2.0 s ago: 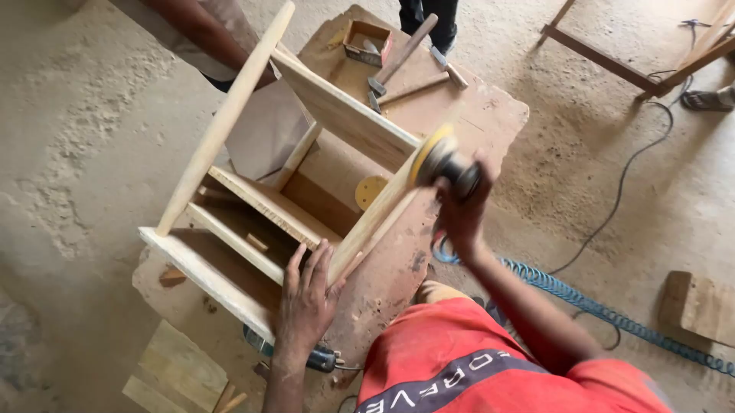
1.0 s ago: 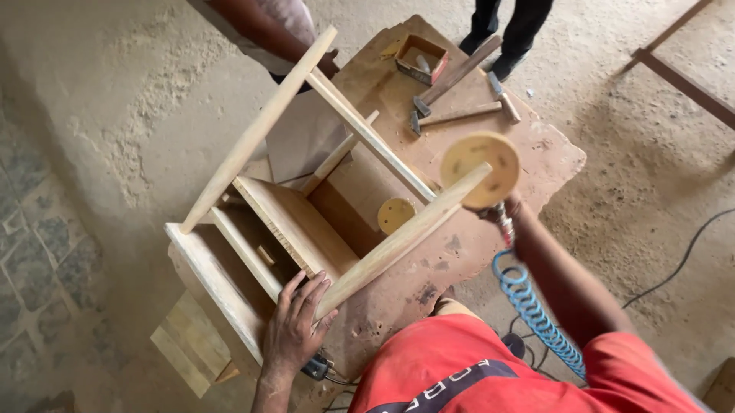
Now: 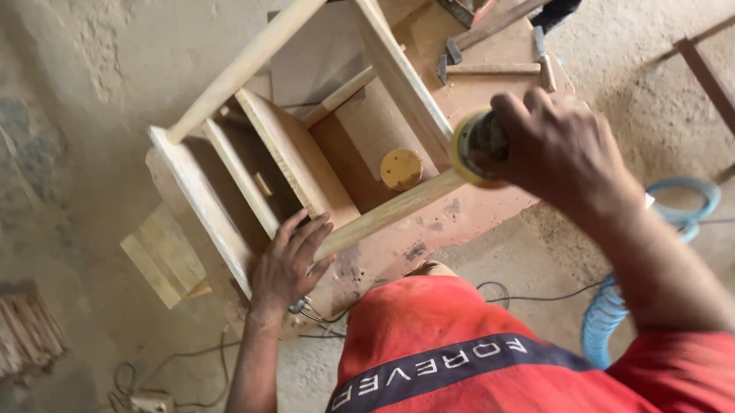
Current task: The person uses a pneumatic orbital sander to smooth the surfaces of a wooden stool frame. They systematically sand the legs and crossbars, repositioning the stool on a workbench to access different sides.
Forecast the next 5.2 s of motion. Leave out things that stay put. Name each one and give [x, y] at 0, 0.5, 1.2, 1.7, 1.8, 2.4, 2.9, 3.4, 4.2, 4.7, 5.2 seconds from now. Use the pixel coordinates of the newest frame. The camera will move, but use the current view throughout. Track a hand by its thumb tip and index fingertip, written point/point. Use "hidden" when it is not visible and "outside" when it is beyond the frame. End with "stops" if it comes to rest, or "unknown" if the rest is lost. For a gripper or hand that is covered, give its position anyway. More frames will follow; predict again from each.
pneumatic orbital sander with yellow pad: [485, 147] [405, 197] [276, 242] [269, 245] [260, 258] [294, 246] [243, 257] [259, 279] [310, 263] [352, 265] [319, 280]
wooden stool frame with shelves and tapered legs: [322, 143] [299, 147] [249, 186] [238, 194] [242, 197] [232, 201] [233, 205] [247, 190] [256, 189] [277, 189] [267, 195]
left hand: [336, 261]/[330, 223] [334, 256]/[315, 216] [225, 271]/[206, 236] [224, 270]/[200, 237] [224, 269]/[202, 237] [220, 271]/[199, 234] [230, 271]/[199, 244] [219, 264]/[196, 231] [229, 261]/[205, 224] [236, 260]/[213, 223] [232, 259]/[207, 224]
right hand: [485, 164]/[506, 108] [394, 222]/[410, 169] [281, 256]/[271, 213] [270, 260]/[273, 218] [259, 272]/[256, 235] [291, 256]/[310, 222] [231, 261]/[244, 227] [255, 290]/[257, 274] [304, 265]/[324, 276] [343, 279]/[381, 262] [344, 291]/[322, 275]

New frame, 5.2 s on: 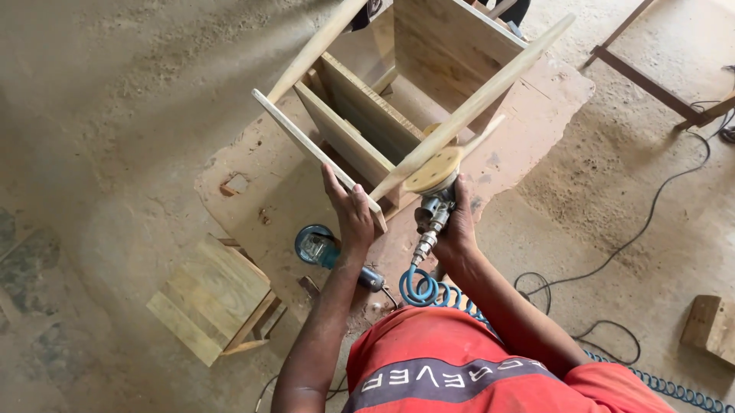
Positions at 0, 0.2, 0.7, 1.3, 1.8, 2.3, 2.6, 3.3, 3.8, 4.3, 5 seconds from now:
pneumatic orbital sander with yellow pad: [435, 187] [425, 195] [418, 187] [404, 164] [528, 47] [452, 103] [524, 31] [555, 44] [539, 83] [556, 77] [548, 83]
wooden stool frame with shelves and tapered legs: [388, 106] [386, 106] [385, 100] [376, 92] [377, 105] [382, 104] [386, 97] [392, 103] [398, 99] [401, 103] [402, 91]
left hand: [356, 187]/[325, 166] [354, 188]/[324, 167] [355, 185]/[325, 164] [352, 183]/[322, 162] [348, 191]/[319, 170] [365, 183]/[349, 160] [436, 161]/[424, 131] [448, 160]/[423, 141] [447, 164]/[422, 143] [440, 167]/[417, 146] [457, 159]/[434, 134]
right hand: [465, 177]/[434, 187] [453, 183]/[423, 192] [444, 180]/[422, 180] [406, 186]/[425, 149] [520, 61]/[552, 14] [456, 119]/[457, 77] [521, 34]/[534, 3] [539, 64]/[576, 31] [518, 102]/[563, 70] [584, 66]/[557, 73] [577, 76]/[552, 80]

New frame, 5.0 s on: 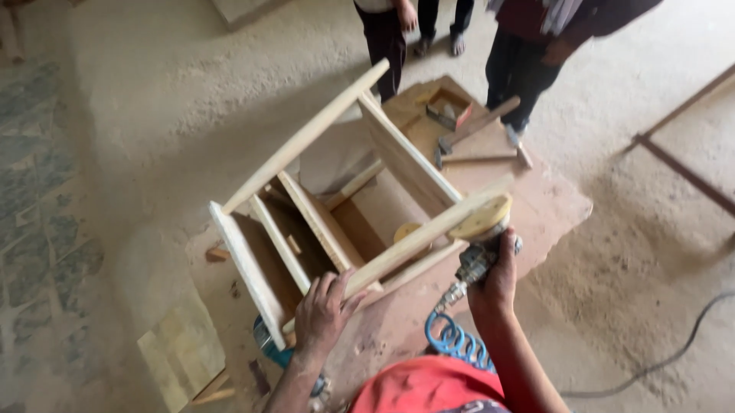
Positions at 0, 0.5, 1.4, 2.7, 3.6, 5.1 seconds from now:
pneumatic orbital sander with yellow pad: [483, 233] [433, 280] [367, 294] [213, 235] [215, 240] [222, 320]
wooden stool frame with shelves and tapered legs: [342, 209] [337, 232] [277, 244] stops
left hand: [367, 298]/[350, 267] [357, 319]/[348, 280] outside outside [275, 388]/[280, 381] [268, 397]/[269, 386]
right hand: [513, 235]/[490, 230] [455, 279]/[434, 278] [367, 315]/[378, 270] [199, 241]/[208, 204] [202, 245]/[210, 211] [221, 335]/[223, 294]

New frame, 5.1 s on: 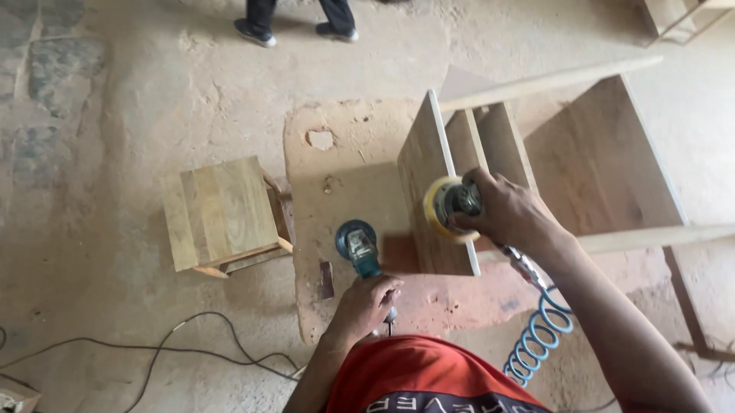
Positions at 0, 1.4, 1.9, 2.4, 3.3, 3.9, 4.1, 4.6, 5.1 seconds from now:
pneumatic orbital sander with yellow pad: [455, 208] [467, 228] [475, 213] [476, 143] [408, 118] [406, 109] [415, 133] [405, 107] [422, 162]
wooden stool frame with shelves and tapered legs: [534, 172] [534, 172] [534, 172] [534, 172] [515, 171] [528, 178] [521, 172] [515, 170] [516, 161]
left hand: [396, 293]/[397, 284] [401, 299]/[403, 288] [402, 304]/[406, 296] [417, 303]/[415, 296] [435, 247]/[408, 216] [449, 246]/[419, 215] [449, 245]/[419, 214] [450, 249]/[419, 214] [458, 266]/[427, 215]
right hand: [453, 221]/[468, 185] [460, 241]/[480, 201] [479, 216]/[480, 180] [482, 149]/[488, 125] [409, 115]/[423, 95] [397, 106]/[417, 81] [409, 136]/[427, 110] [401, 101]/[415, 79] [417, 169]/[435, 136]

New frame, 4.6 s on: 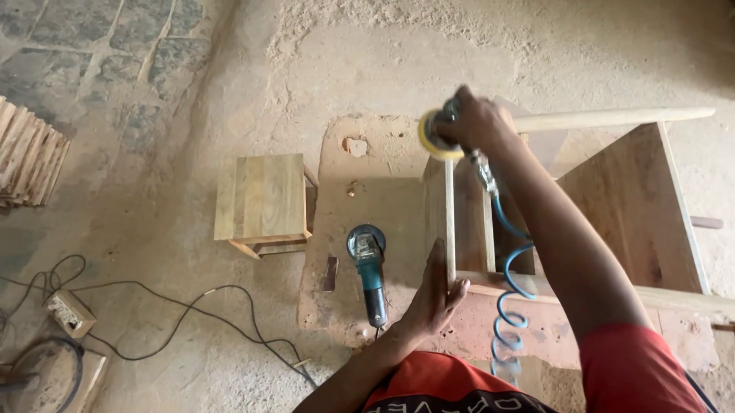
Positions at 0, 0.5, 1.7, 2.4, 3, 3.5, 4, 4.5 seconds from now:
pneumatic orbital sander with yellow pad: [443, 132] [448, 189] [454, 221] [560, 271] [723, 326] [726, 292] [667, 216] [647, 152]
wooden stool frame with shelves and tapered legs: [540, 212] [537, 201] [555, 209] [555, 209] [635, 221] [610, 201] [597, 198] [613, 180]
left hand: [465, 282]/[441, 241] [471, 301]/[449, 243] [415, 296]/[415, 268] [392, 272]/[392, 243] [571, 333]/[580, 304] [592, 291]/[579, 277] [569, 277]/[549, 284] [575, 272]/[563, 280]
right hand: [439, 126]/[459, 106] [441, 195]/[466, 164] [449, 234]/[476, 206] [535, 287]/[588, 267] [703, 335]/outside outside [676, 226]/[678, 198] [655, 160]/[659, 135]

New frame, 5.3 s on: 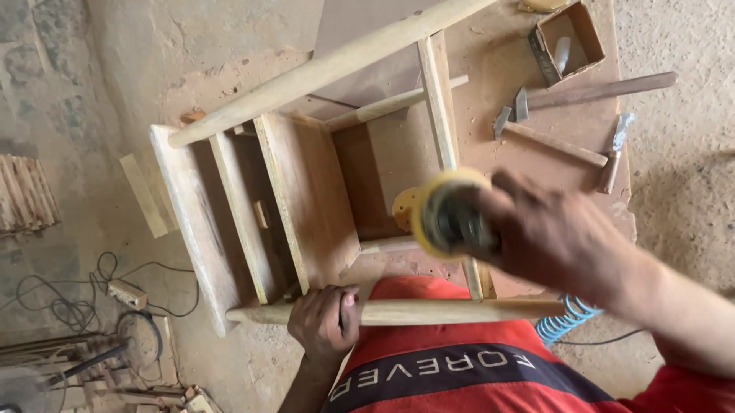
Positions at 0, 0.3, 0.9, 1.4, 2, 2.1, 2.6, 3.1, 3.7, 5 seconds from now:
pneumatic orbital sander with yellow pad: [455, 217] [418, 87] [436, 211] [392, 96] [430, 193] [420, 143] [455, 128] [479, 238] [469, 271] [450, 162]
wooden stool frame with shelves and tapered legs: [322, 195] [320, 207] [318, 211] [317, 218] [318, 213] [319, 219] [337, 217] [334, 222] [330, 226] [326, 225]
right hand: [474, 236]/[467, 188] [428, 107]/[433, 47] [437, 219]/[430, 172] [393, 112]/[388, 49] [435, 212]/[429, 156] [430, 165]/[424, 112] [462, 154]/[470, 91] [494, 270]/[488, 210] [484, 293]/[464, 247] [463, 187]/[471, 133]

